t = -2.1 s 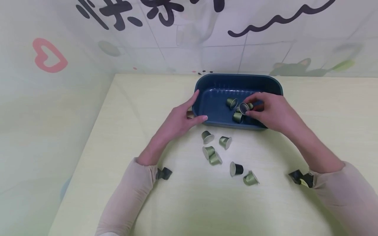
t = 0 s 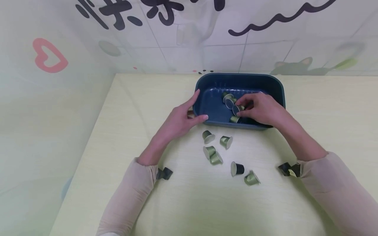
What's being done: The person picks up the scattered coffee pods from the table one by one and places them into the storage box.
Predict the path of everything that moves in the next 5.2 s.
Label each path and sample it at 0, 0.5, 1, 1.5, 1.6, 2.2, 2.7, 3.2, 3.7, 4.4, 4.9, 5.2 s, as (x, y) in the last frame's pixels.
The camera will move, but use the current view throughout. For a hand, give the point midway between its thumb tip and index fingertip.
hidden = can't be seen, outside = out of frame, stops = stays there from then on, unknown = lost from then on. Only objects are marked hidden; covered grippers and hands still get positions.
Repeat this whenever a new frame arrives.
right hand: (231, 111) (231, 111) (231, 110) (232, 106) (232, 105) (233, 106) (237, 110) (240, 119) (243, 129) (241, 148) (242, 159) (242, 163)

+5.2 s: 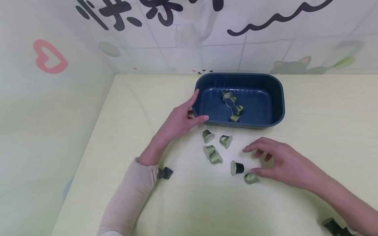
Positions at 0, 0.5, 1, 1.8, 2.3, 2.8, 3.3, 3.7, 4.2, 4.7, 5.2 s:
green coffee pod: (251, 178) (251, 178) (251, 177) (250, 176) (249, 173) (249, 164) (248, 155) (249, 148) (251, 135) (254, 128) (255, 121)
right hand: (242, 162) (241, 171) (244, 175) (244, 176) (243, 173) (243, 164) (244, 156) (245, 149) (248, 138) (251, 131) (252, 122)

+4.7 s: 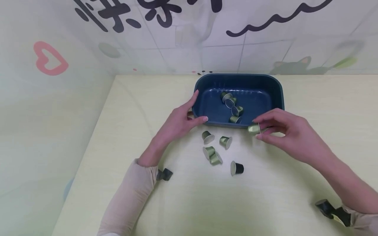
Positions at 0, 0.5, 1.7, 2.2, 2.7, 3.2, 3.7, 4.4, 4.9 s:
green coffee pod: (254, 129) (255, 121) (252, 110) (251, 108) (249, 107) (244, 108) (241, 108) (238, 108) (237, 108)
right hand: (250, 131) (251, 123) (248, 111) (246, 108) (244, 108) (238, 109) (237, 110) (234, 110) (232, 110)

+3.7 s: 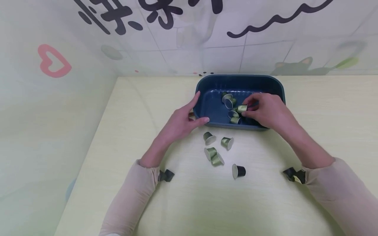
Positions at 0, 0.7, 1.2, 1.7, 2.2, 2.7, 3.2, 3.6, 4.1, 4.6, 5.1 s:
left hand: (199, 106) (199, 106) (199, 106) (199, 106) (199, 105) (199, 106) (197, 104) (194, 107) (194, 116) (195, 128) (199, 134)
right hand: (238, 111) (235, 111) (234, 110) (234, 110) (235, 107) (236, 102) (244, 94) (253, 90) (263, 89) (271, 91) (276, 94)

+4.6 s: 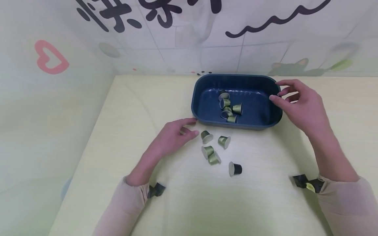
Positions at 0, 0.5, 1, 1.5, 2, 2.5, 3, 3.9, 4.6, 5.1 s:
green coffee pod: (207, 137) (207, 137) (207, 137) (207, 136) (207, 136) (207, 136) (210, 137) (217, 139) (218, 137) (219, 134)
left hand: (193, 126) (197, 132) (200, 135) (202, 137) (202, 137) (203, 138) (206, 138) (212, 139) (211, 136) (212, 133)
right hand: (268, 91) (273, 94) (274, 98) (272, 101) stops

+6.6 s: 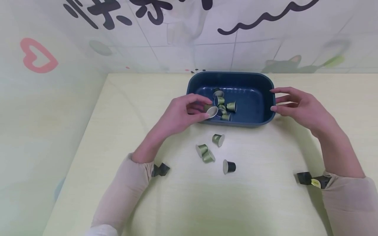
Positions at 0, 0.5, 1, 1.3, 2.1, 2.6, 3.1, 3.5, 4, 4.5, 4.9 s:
green coffee pod: (211, 112) (216, 109) (219, 106) (222, 105) (229, 107) (232, 108) (233, 111) (233, 112) (233, 114) stops
left hand: (204, 111) (209, 108) (213, 105) (216, 105) (223, 106) (226, 108) stops

